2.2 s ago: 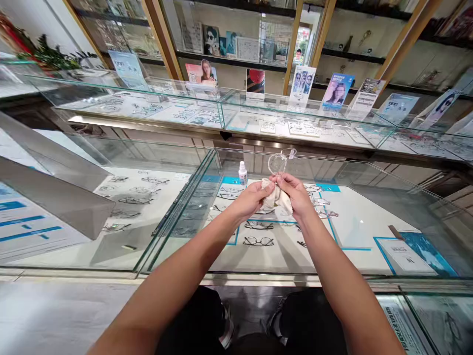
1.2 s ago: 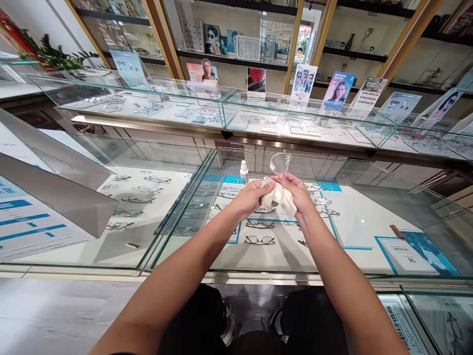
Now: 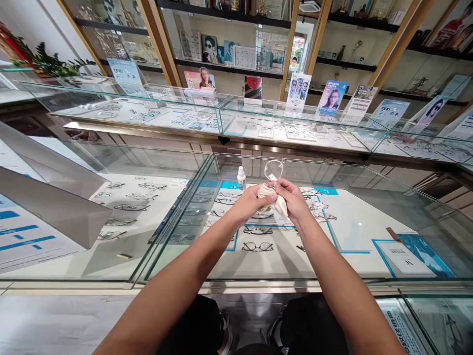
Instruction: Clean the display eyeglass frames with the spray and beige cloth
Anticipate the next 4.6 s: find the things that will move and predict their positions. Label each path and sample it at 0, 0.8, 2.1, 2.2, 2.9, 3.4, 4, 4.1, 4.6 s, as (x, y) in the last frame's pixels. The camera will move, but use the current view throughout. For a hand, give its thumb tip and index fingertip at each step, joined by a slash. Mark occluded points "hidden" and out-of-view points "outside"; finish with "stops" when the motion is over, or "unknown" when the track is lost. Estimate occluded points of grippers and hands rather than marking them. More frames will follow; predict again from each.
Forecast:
clear-framed eyeglasses: (273, 177) (272, 177) (272, 179) (272, 179) (274, 178) (291, 171) (286, 169) (281, 173) (277, 187)
beige cleaning cloth: (273, 201) (271, 199) (270, 202) (270, 202) (272, 202) (261, 185) (253, 211) stops
left hand: (279, 199)/(276, 196) (278, 200)/(273, 198) (274, 200)/(275, 198) (274, 204)/(275, 199) (273, 190)/(276, 198) (261, 179)/(264, 174) (268, 188)/(263, 170) (270, 189)/(262, 159) (274, 194)/(272, 174)
right hand: (274, 184)/(272, 186) (274, 184)/(270, 187) (276, 185)/(272, 188) (276, 185)/(272, 187) (276, 184)/(272, 186) (297, 172)/(294, 173) (292, 174)/(288, 180) (286, 178)/(284, 186) (285, 187)/(285, 195)

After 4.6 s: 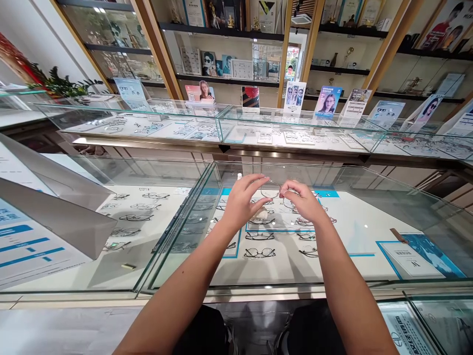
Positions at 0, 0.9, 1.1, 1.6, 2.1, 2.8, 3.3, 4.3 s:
clear-framed eyeglasses: (275, 192) (298, 135) hidden hidden hidden hidden (125, 269) (203, 256)
beige cleaning cloth: (260, 212) (260, 212) (260, 212) (260, 212) (260, 212) (260, 212) (271, 204) (271, 229)
left hand: (272, 199)/(270, 180) (279, 154)/(255, 105) unknown
right hand: (282, 191)/(283, 200) (319, 166)/(363, 110) unknown

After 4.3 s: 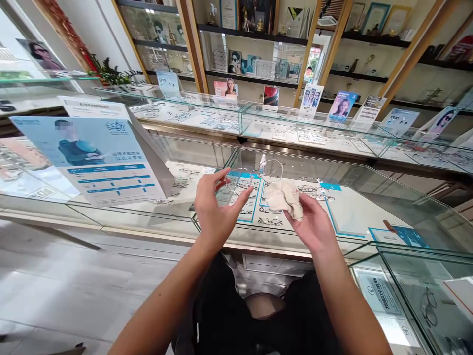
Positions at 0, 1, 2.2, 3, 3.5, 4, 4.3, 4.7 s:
clear-framed eyeglasses: (256, 178) (273, 191) (273, 197) (229, 156) (250, 71) hidden hidden (434, 8)
beige cleaning cloth: (283, 196) (288, 190) (290, 196) (268, 185) (263, 188) stops
left hand: (250, 190)/(230, 169) (269, 202)/(253, 182) (269, 206)/(259, 192) (221, 176)/(185, 141) unknown
right hand: (301, 196)/(297, 193) (295, 199)/(298, 185) (300, 190)/(293, 190) (270, 186)/(264, 184) (266, 185)/(263, 176) unknown

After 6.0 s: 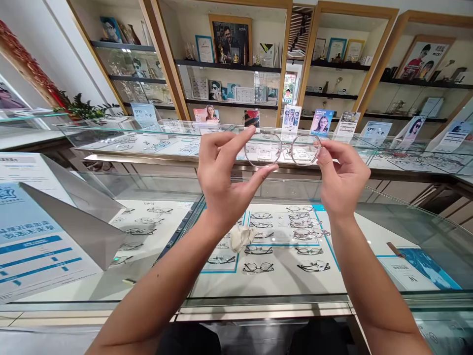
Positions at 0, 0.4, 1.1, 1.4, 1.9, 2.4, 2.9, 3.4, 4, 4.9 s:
clear-framed eyeglasses: (285, 150) (278, 157) (263, 196) (259, 199) (263, 199) (264, 199) (264, 199) (263, 201) (265, 199) (269, 224)
left hand: (275, 171)/(254, 130) (269, 172)/(254, 143) (259, 204)/(249, 189) (255, 202)/(248, 190) (258, 204)/(253, 192) (263, 206)/(254, 189) (262, 206)/(253, 189) (262, 206)/(254, 189) (262, 206)/(255, 189) (268, 227)/(271, 206)
right hand: (324, 152)/(318, 143) (319, 157)/(313, 154) (284, 198)/(284, 198) (282, 201)/(282, 200) (284, 199)/(284, 198) (287, 196)/(285, 197) (286, 196)/(284, 196) (284, 196)/(283, 196) (288, 195)/(283, 194) (275, 221)/(276, 226)

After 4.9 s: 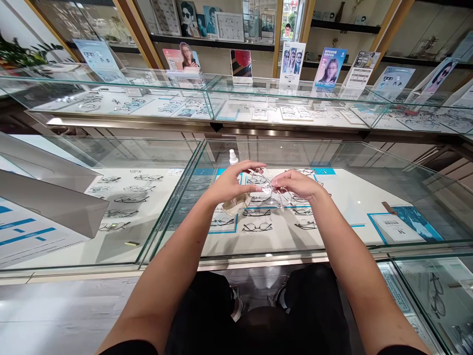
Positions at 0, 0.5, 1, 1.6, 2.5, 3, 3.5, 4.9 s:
clear-framed eyeglasses: (265, 187) (270, 172) (263, 171) (308, 185) (304, 179) (300, 165) (297, 162) (297, 162)
thin-rimmed eyeglasses with white tag: hidden hidden hidden hidden hidden hidden (319, 180) (277, 162)
left hand: (263, 190)/(266, 167) (253, 166)/(250, 162) (265, 172)/(261, 176) (309, 198)/(308, 202) (308, 188)/(307, 190) (302, 176)/(303, 177) (308, 184)/(307, 185) (275, 161)/(271, 165)
right hand: (272, 184)/(272, 189) (274, 167)/(273, 171) (266, 170)/(262, 174) (397, 135)/(371, 155) (385, 135)/(358, 143) (375, 137)/(359, 151) (370, 133)/(360, 152) (306, 143)/(299, 158)

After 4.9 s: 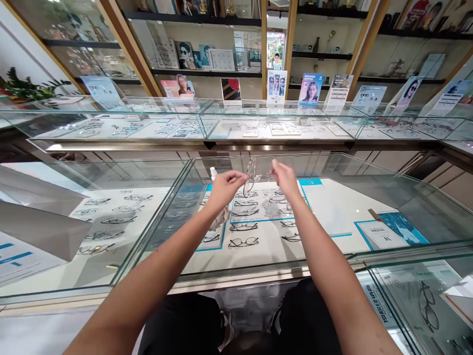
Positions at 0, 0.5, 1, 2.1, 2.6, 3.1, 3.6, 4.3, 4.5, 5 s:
thin-rimmed eyeglasses with white tag: (253, 177) (236, 181) (238, 182) (247, 185) (237, 178) (231, 176) (241, 181) (252, 174) (252, 174) (254, 171)
left hand: (249, 178)/(248, 181) (233, 182)/(235, 185) (234, 183)/(236, 187) (242, 191)/(243, 195) (231, 181)/(233, 184) (226, 177)/(228, 179) (239, 188)/(242, 190) (221, 179)/(211, 170) (223, 185)/(220, 179) (224, 184)/(227, 184)
right hand: (275, 160)/(273, 173) (239, 188)/(243, 190) (248, 182)/(251, 186) (250, 184)/(252, 183) (263, 182)/(264, 171) (253, 184)/(255, 174) (236, 194)/(232, 186) (245, 185)/(242, 178) (247, 184)/(243, 179) (249, 181)/(242, 180)

